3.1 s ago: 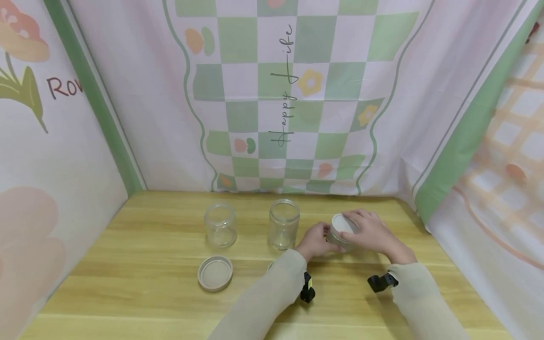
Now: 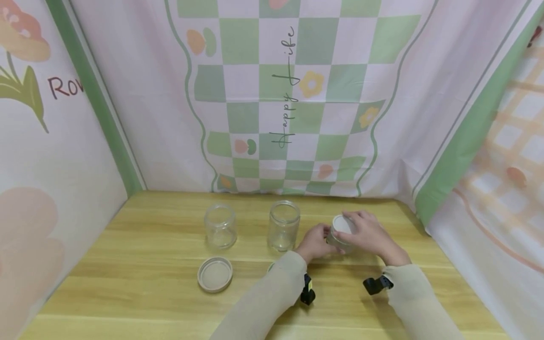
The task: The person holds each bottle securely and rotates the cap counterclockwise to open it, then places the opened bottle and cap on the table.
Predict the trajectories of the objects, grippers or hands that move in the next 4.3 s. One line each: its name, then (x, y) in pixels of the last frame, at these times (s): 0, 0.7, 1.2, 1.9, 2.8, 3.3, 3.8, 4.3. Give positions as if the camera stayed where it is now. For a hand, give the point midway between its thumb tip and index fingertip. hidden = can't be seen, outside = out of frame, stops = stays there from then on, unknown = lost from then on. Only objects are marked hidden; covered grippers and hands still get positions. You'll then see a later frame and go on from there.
white round jar lid: (344, 226) (344, 224) (347, 223) (356, 229) (358, 262) (357, 273) (358, 278) (357, 279)
right hand: (350, 223) (351, 221) (352, 219) (363, 223) (369, 256) (370, 269) (368, 277) (368, 267)

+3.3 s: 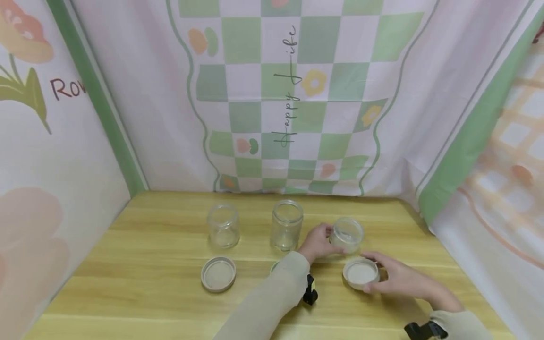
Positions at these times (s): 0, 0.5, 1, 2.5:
right hand: (373, 268) (372, 277) (371, 267) (367, 243)

